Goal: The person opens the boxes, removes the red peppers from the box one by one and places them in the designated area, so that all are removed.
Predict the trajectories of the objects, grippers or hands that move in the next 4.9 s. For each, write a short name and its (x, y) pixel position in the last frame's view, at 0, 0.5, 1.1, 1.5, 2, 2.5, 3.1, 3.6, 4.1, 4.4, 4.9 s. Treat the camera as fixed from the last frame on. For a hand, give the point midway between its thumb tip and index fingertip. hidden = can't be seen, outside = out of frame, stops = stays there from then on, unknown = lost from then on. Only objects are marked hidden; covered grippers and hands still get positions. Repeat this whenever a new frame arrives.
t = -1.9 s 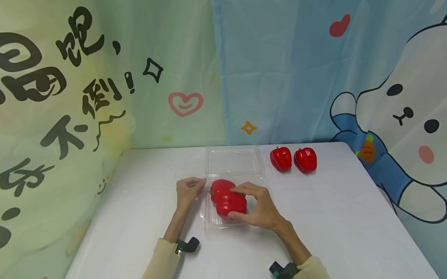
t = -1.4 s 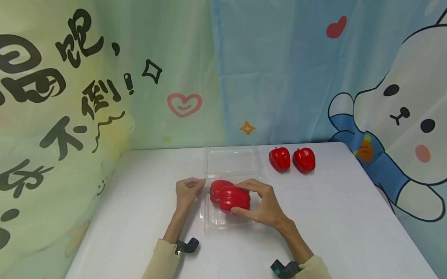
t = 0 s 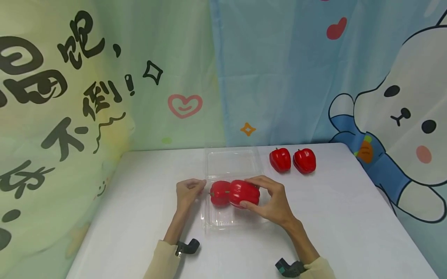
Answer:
red bell pepper: (244, 194) (247, 192) (252, 189) (254, 188) (255, 187) (260, 185) (265, 182) (270, 180) (274, 181) (277, 181) (283, 181)
right hand: (249, 190) (251, 188) (256, 184) (259, 183) (261, 182) (265, 181) (271, 179) (276, 177) (281, 175) (284, 176) (291, 176)

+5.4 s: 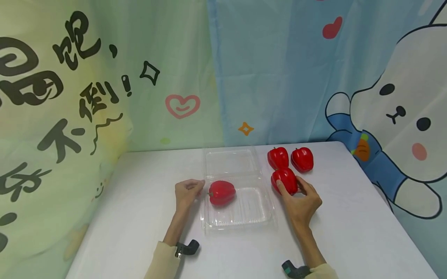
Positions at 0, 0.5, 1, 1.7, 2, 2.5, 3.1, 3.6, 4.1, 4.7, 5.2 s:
right hand: (292, 176) (294, 178) (295, 180) (295, 181) (295, 181) (294, 181) (292, 182) (293, 183) (294, 180) (265, 180) (245, 185)

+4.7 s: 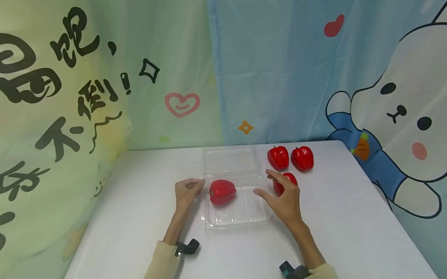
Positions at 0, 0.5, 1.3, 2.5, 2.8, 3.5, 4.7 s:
right hand: (266, 179) (246, 184) (234, 186) (229, 188) stops

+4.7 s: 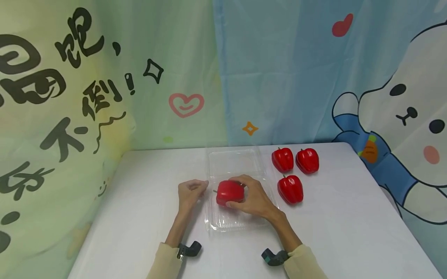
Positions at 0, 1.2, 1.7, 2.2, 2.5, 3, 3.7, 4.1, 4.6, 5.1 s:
red bell pepper: (230, 193) (234, 189) (236, 189) (237, 189) (238, 188) (241, 187) (246, 186) (247, 186) (250, 184) (253, 184)
right hand: (233, 191) (238, 186) (239, 186) (240, 186) (241, 186) (244, 184) (249, 184) (251, 183) (254, 182) (256, 182)

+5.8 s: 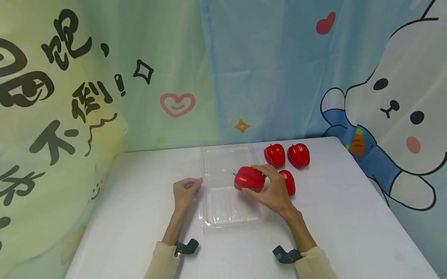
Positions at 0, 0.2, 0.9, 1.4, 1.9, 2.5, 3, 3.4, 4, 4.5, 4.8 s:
red bell pepper: (249, 180) (251, 179) (255, 176) (260, 176) (264, 175) (267, 174) (270, 174) (272, 175) (274, 174) (276, 174) (278, 174)
right hand: (252, 177) (253, 177) (258, 175) (263, 174) (268, 173) (271, 173) (274, 172) (275, 172) (277, 171) (280, 170) (282, 171)

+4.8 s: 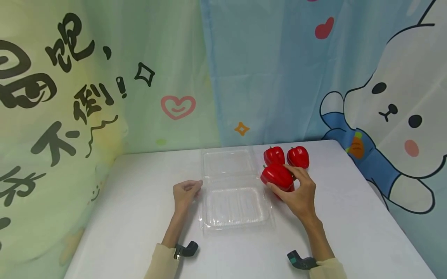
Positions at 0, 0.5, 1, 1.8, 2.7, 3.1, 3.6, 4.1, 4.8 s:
red bell pepper: (277, 177) (280, 177) (284, 175) (290, 175) (302, 173) (304, 174) (308, 175) (310, 179) (311, 182)
right hand: (281, 173) (284, 172) (288, 171) (296, 171) (307, 169) (309, 169) (312, 171) (315, 174) (316, 177)

